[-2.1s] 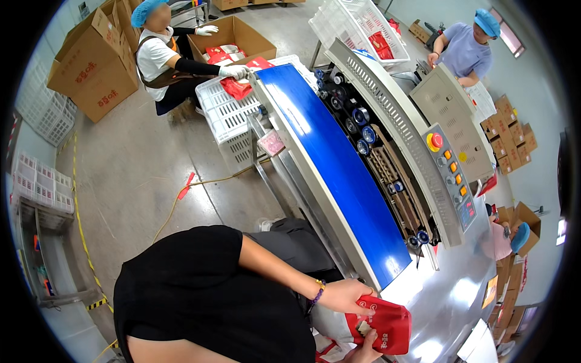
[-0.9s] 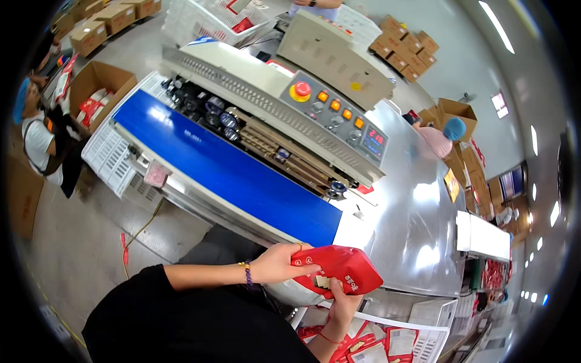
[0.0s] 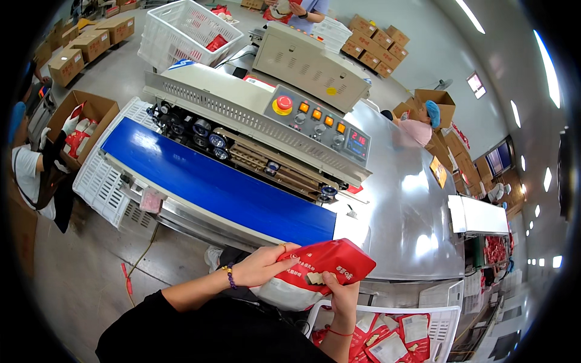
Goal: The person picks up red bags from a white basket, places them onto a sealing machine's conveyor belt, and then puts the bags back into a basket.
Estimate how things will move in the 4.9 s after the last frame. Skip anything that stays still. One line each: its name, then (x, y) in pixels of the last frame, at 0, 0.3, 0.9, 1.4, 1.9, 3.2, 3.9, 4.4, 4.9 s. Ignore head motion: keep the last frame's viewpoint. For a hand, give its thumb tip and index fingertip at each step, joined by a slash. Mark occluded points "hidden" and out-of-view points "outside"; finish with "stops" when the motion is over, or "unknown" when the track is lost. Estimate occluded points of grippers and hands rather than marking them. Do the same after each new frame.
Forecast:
red snack bag: (310, 273) (299, 259) (334, 249) (345, 243) (333, 237) (259, 216) (259, 216) (259, 216) hidden
red snack bag: hidden hidden hidden hidden hidden (354, 323) (351, 275) (341, 249) (334, 245)
left hand: (295, 258)/(302, 250) (289, 248)/(293, 240) (319, 237)/(320, 244) (333, 211)/(327, 213) (314, 192)/(310, 197) (322, 285)/(334, 272) (337, 281)/(345, 253) (334, 220)/(325, 217) (318, 201)/(312, 205)
right hand: (324, 271)/(335, 257) (316, 265)/(328, 250) (359, 278)/(358, 265) (382, 239)/(378, 236) (365, 217)/(366, 221) (379, 325)/(375, 322) (349, 295)/(367, 271) (371, 249)/(370, 248) (368, 226)/(376, 234)

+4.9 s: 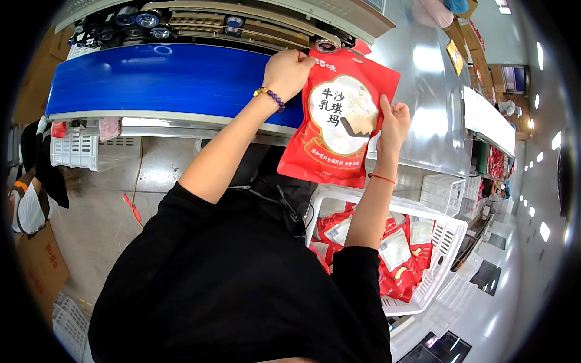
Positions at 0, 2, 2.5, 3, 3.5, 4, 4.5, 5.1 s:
red snack bag: (340, 116) (65, 126) stops
red snack bag: hidden (426, 270) (368, 185) (350, 163) (356, 130) (312, 103) (288, 102) (288, 102)
left hand: (313, 57)/(306, 64) (332, 196)/(340, 187) (330, 191)/(343, 154) (330, 163)/(334, 143) (333, 68)/(331, 82) (272, 37)/(267, 53) (295, 94)/(295, 106) (332, 165)/(329, 163)
right hand: (385, 94)/(394, 106) (449, 270)/(457, 273) (391, 202)/(428, 178) (363, 163)/(376, 157) (399, 114)/(404, 118) (358, 71)/(371, 86) (383, 165)/(387, 168) (394, 224)/(390, 229)

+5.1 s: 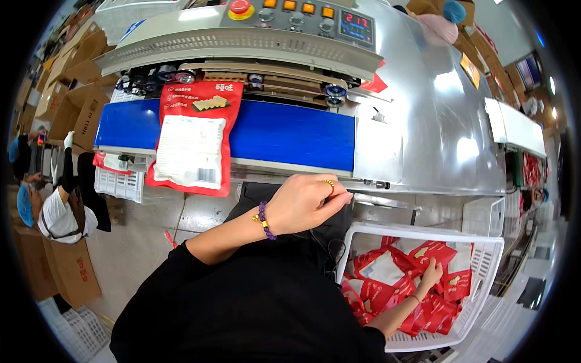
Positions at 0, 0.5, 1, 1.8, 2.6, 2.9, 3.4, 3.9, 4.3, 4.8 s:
red snack bag: (422, 257) (381, 207) (362, 187) (378, 162) (89, 133) stops
red snack bag: hidden hidden hidden hidden hidden hidden (374, 275) (386, 226) (379, 174) (372, 163)
left hand: (346, 199)/(344, 197) (365, 212)/(386, 188) (340, 161)/(343, 166) (352, 117)/(348, 123) (269, 102)/(270, 100) (348, 160)/(351, 160) (363, 206)/(367, 201) (390, 226)/(393, 216) (364, 153)/(366, 159) (352, 114)/(351, 122)
right hand: (433, 255)/(430, 261) (431, 235)/(445, 204) (387, 198)/(399, 182) (419, 142)/(417, 141) (374, 132)/(372, 132) (398, 256)/(402, 257) (383, 278)/(389, 273) (487, 240)/(456, 201) (427, 177)/(419, 171) (419, 145)/(417, 143)

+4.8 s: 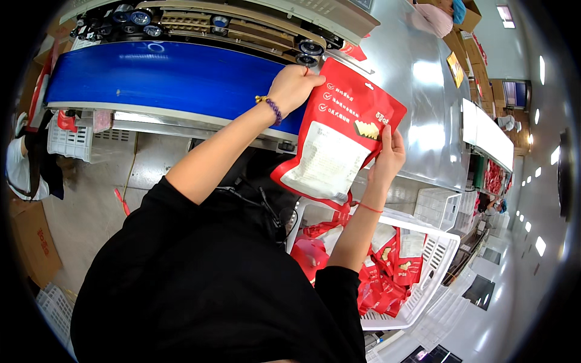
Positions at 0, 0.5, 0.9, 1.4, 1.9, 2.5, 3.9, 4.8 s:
red snack bag: (338, 134) (319, 126) (243, 115) (243, 115) (243, 115) (243, 115) hidden hidden
red snack bag: (310, 256) (310, 256) (310, 256) (311, 268) (390, 205) (361, 185) (175, 115) (175, 115)
left hand: (322, 78)/(319, 86) (291, 49)/(279, 66) (217, 38)/(234, 46) (323, 134)/(322, 145) (339, 194)/(350, 148) (335, 159)/(332, 146) (297, 122)/(296, 117) (337, 233)/(373, 197)
right hand: (389, 125)/(387, 122) (371, 97)/(381, 106) (350, 144)/(348, 131) (325, 269)/(327, 266) (420, 232)/(415, 222) (360, 183)/(370, 176) (360, 160)/(350, 163) (374, 264)/(382, 259)

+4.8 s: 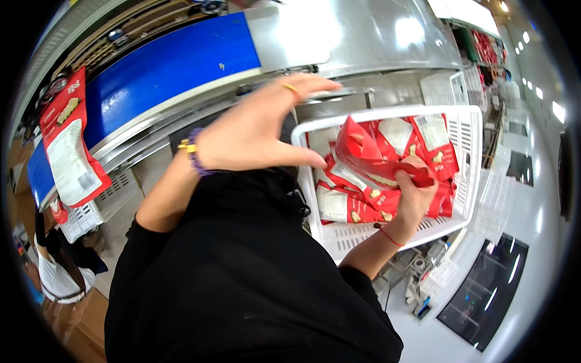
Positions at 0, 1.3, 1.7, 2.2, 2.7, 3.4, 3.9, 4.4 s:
red snack bag: (374, 165) (294, 41) (249, 51) (196, 65) (196, 65) (196, 65) (196, 65) hidden
red snack bag: hidden hidden hidden (369, 156) (371, 167) (360, 99) (316, 65) (312, 55)
left hand: (315, 151)/(336, 87) (260, 9)/(257, 16) (189, 39)/(191, 49) (272, 61)/(270, 72) (299, 74)/(296, 82) (342, 109)/(348, 85) (294, 56)/(298, 54) (283, 22)/(281, 32)
right hand: (395, 172)/(401, 162) (344, 13)/(355, 18) (296, 5)/(314, 10) (378, 105)/(374, 103) (397, 176)/(412, 185) (417, 125)/(419, 104) (371, 87)/(370, 73) (360, 38)/(356, 35)

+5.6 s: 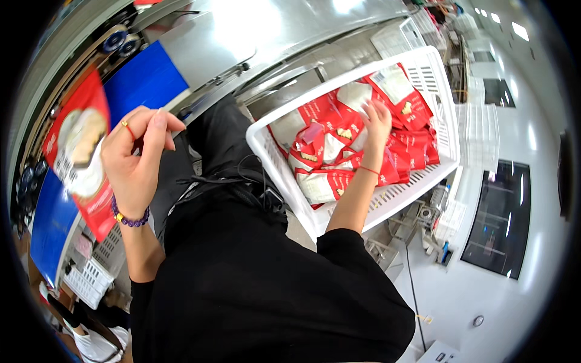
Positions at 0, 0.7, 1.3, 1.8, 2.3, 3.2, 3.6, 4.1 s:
red snack bag: hidden (393, 111) (403, 98) (263, 86) (210, 87) (219, 57) (198, 61) (158, 82)
left hand: (161, 112)/(172, 123) (208, 111)/(210, 119) (222, 119)/(216, 121) (252, 110)/(243, 73) (160, 98)/(159, 87) (158, 38)/(166, 51) (118, 66)/(127, 82) (120, 177)/(133, 209)
right hand: (370, 103)/(373, 99) (415, 107)/(409, 105) (428, 94)/(422, 97) (331, 97)/(316, 107) (256, 57)/(259, 27) outside outside (164, 24)/(181, 15)

